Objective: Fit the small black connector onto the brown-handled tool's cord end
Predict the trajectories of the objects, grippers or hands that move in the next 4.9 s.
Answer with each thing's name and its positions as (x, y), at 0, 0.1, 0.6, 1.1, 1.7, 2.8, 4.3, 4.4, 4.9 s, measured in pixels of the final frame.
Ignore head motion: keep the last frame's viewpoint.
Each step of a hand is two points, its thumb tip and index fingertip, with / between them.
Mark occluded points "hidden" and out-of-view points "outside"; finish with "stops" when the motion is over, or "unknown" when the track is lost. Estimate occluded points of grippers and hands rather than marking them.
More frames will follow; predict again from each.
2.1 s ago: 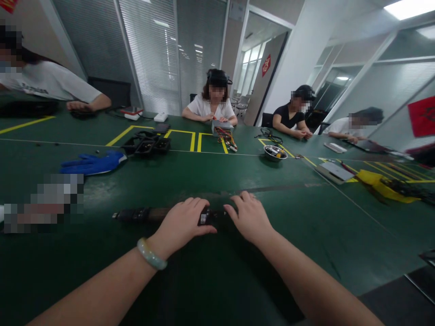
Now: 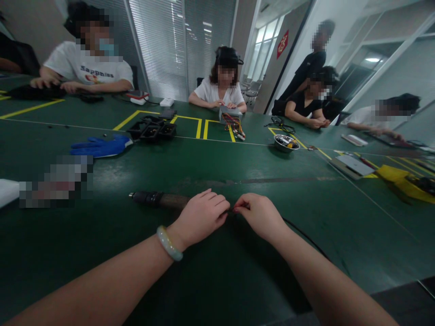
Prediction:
left hand: (226, 215)/(228, 211) (226, 215)/(228, 212) (226, 215)/(226, 212) (223, 217)/(225, 214) (226, 219)/(227, 209) (229, 305)/(256, 267) (228, 306)/(256, 267) (229, 305)/(255, 267) (225, 283)/(252, 261)
right hand: (238, 208)/(236, 210) (238, 208)/(236, 210) (234, 211)/(233, 213) (233, 212)/(233, 214) (229, 212)/(228, 209) (227, 211)/(227, 211) stops

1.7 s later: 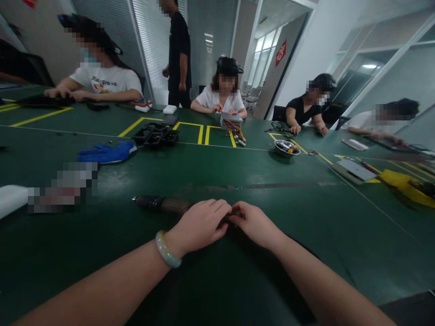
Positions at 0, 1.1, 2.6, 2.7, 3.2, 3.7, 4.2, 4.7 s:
brown-handled black corded tool: (179, 207) (185, 208) (185, 208) (185, 208) (185, 208) (182, 209) (222, 199) (334, 191)
left hand: (227, 225)/(229, 215) (231, 313)/(258, 274) (230, 314)/(257, 274) (231, 313)/(257, 274) (227, 290)/(253, 268) (220, 292)/(251, 269) (226, 293)/(255, 268) (226, 301)/(257, 271)
right hand: (231, 217)/(229, 214) (229, 216)/(228, 217) (229, 216)/(228, 216) (229, 216)/(228, 216) (229, 214)/(228, 215) (215, 222)/(204, 195) (242, 210)/(240, 195) (346, 203)/(354, 202)

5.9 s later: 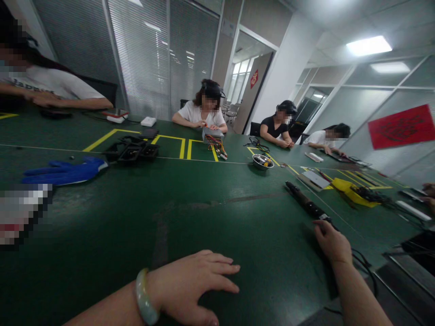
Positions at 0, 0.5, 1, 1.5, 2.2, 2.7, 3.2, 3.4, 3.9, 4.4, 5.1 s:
brown-handled black corded tool: (307, 203) (307, 202) (305, 201) (289, 193) (185, 207) (178, 214) (180, 216) (178, 216) (170, 220) (160, 223) (162, 230)
small black connector: hidden hidden hidden hidden hidden hidden hidden hidden hidden (236, 209) (221, 222)
left hand: outside/(244, 292) outside/(244, 290) outside/(243, 292) outside/(242, 296) outside/(242, 296) outside/(240, 291) (203, 231)/(205, 206) (202, 228)/(206, 208) (186, 226)/(199, 213) (204, 234)/(205, 218) (206, 250)/(209, 243)
right hand: (317, 227)/(316, 223) (321, 219)/(328, 214) (315, 213)/(328, 210) (294, 203)/(304, 205) (208, 220)/(204, 205) (204, 218)/(199, 199) (227, 217)/(225, 204) (239, 218)/(243, 211) (247, 242)/(233, 225) (239, 210)/(239, 211) (223, 221)/(224, 220)

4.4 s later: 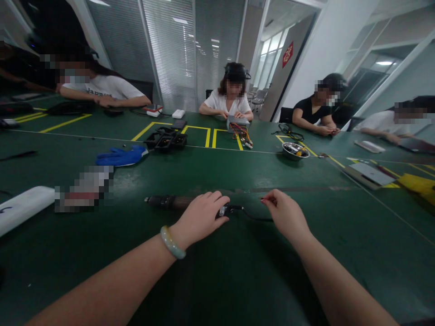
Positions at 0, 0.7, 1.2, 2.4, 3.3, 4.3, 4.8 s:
small black connector: (262, 199) (246, 209) (231, 231) stops
left hand: (228, 219)/(229, 204) (230, 234)/(233, 228) (227, 237)/(230, 230) (234, 238)/(229, 229) (233, 240)/(229, 229) (230, 241)/(229, 230) (229, 238)/(228, 231)
right hand: (265, 200)/(265, 202) (248, 209)/(249, 208) (235, 235)/(238, 234) stops

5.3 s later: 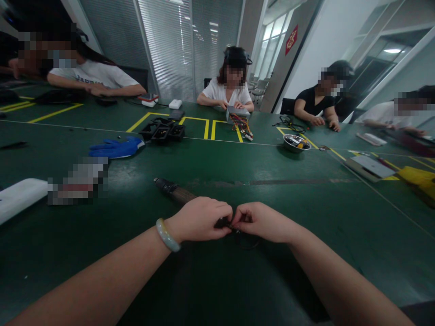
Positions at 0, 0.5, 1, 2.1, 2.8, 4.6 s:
left hand: (229, 232)/(228, 222) (229, 230)/(226, 222) (229, 230)/(227, 221) (240, 316)/(242, 304) (234, 321)/(241, 305) (237, 316)/(242, 303)
right hand: (236, 227)/(234, 227) (235, 223)/(234, 224) (236, 221)/(234, 221) (234, 223)/(231, 217) (228, 238)/(227, 223) unknown

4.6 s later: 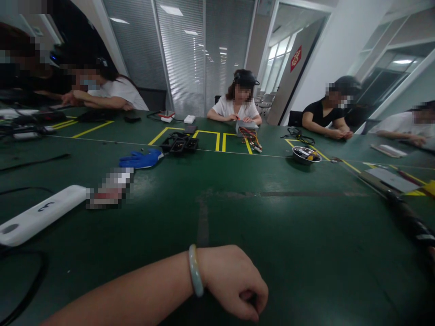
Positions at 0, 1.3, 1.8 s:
left hand: outside/(259, 315) (257, 319)/(261, 310) (260, 318)/(264, 308)

